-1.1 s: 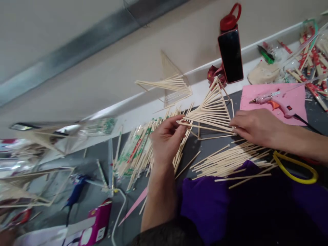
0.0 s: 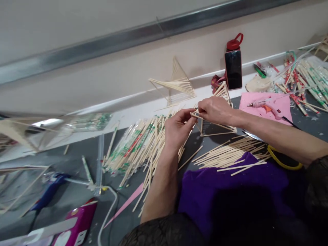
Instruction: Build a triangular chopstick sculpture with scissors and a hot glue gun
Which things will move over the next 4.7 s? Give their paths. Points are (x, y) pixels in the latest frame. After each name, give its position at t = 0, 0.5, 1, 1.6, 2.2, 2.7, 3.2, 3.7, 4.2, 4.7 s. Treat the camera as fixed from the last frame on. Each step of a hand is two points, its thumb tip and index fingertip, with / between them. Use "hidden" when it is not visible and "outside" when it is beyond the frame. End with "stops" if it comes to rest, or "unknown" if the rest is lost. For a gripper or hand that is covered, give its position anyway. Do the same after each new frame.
wooden chopstick: (213, 123) (211, 122) (213, 122) (214, 146) (231, 139) (230, 137) (228, 137) (229, 139) hidden hidden
scissors with red and yellow handles: (269, 146) (269, 146) (269, 146) (269, 146) (269, 142) (291, 144) (259, 144) (254, 146) stops
left hand: (197, 117)/(196, 111) (196, 117)/(194, 110) (198, 121)/(192, 108) (223, 129)/(219, 123) (238, 138)/(234, 133) (238, 134)/(233, 133) (232, 135)/(228, 135) (231, 139)/(230, 137) (239, 141)/(235, 140) (239, 140)/(236, 140)
right hand: (199, 111)/(201, 113) (198, 112)/(200, 113) (203, 110)/(204, 112) (221, 125)/(220, 129) (287, 152)/(277, 140) (287, 157)/(280, 137) (264, 167)/(252, 132) (260, 172)/(248, 138) (252, 159)/(245, 138) (258, 152)/(245, 136)

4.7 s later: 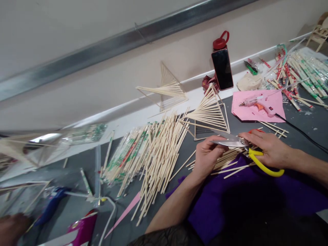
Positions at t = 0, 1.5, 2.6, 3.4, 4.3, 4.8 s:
wooden chopstick: hidden hidden hidden (218, 142) (207, 137) (209, 138)
scissors with red and yellow handles: (248, 146) (248, 148) (248, 149) (262, 151) stops
left hand: (229, 144)/(226, 144) (230, 148)/(227, 148) (231, 144)/(229, 146) (221, 138)/(224, 134) (214, 135)/(218, 132) (216, 133)/(217, 132)
right hand: (252, 153)/(238, 138) (245, 166)/(239, 142) (250, 152)/(240, 142) (268, 155)/(255, 145) (265, 109)/(269, 107) unknown

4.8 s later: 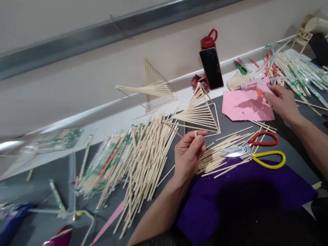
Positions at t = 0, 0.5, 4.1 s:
wooden chopstick: (196, 141) (185, 146) (133, 134)
pink hot glue gun: (244, 104) (238, 109) (224, 134)
left hand: (203, 135)/(205, 134) (192, 134)/(195, 134) (156, 125)/(152, 123)

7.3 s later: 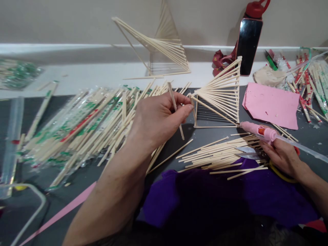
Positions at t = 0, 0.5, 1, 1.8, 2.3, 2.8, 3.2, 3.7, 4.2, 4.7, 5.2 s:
wooden chopstick: (176, 111) (177, 111) (177, 111) (216, 109) (233, 100) (230, 98) (225, 103) (225, 104) stops
pink hot glue gun: hidden hidden (272, 127) (281, 108) stops
left hand: (189, 106)/(190, 107) (189, 106)/(190, 108) (190, 106)/(191, 108) (232, 106)/(228, 90) (257, 99)/(247, 90) (233, 131)/(225, 123) (233, 124)/(228, 120) (232, 122)/(228, 121) (234, 123)/(229, 119) (235, 122)/(233, 124) (235, 122)/(233, 123)

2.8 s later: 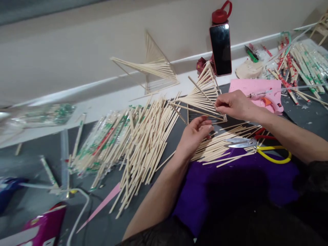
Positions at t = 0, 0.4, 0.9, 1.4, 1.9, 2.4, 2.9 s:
wooden chopstick: (207, 97) (206, 102) (206, 103) stops
left hand: (214, 126)/(209, 120) (214, 119)/(212, 116) (214, 118)/(212, 118) (217, 118)/(213, 116) (219, 118)/(219, 119) (219, 117)/(218, 119) (218, 120)/(220, 121)

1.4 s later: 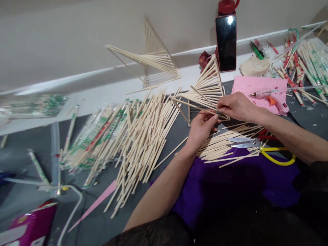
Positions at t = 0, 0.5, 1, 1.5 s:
left hand: (220, 116)/(216, 114) (223, 116)/(222, 118) (223, 116)/(222, 117) (221, 119)/(223, 119)

